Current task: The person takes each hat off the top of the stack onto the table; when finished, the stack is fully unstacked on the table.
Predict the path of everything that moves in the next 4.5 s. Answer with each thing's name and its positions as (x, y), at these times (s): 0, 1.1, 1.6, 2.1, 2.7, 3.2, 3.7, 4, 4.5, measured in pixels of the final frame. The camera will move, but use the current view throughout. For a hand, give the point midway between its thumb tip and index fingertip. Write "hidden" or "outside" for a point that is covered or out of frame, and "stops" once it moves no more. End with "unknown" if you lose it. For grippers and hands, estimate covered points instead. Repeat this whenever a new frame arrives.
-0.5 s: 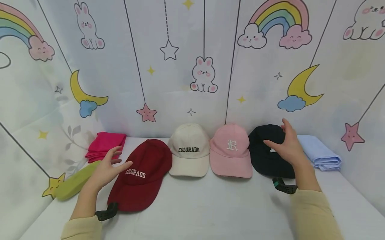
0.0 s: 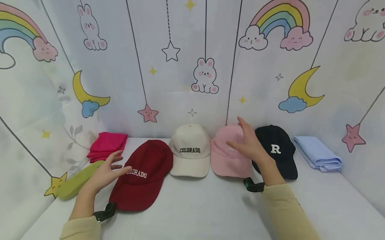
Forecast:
dark red Colorado cap: (142, 173) (142, 173) (142, 173) (141, 174) (140, 172) (139, 166) (139, 160) (142, 155) (145, 149)
left hand: (126, 160) (127, 164) (127, 168) (125, 175) (125, 176) (123, 171) (125, 165) (129, 160) (132, 154)
right hand: (234, 130) (159, 153) (158, 161) (156, 161) (154, 156) (152, 150) (153, 142) (155, 138) (158, 133)

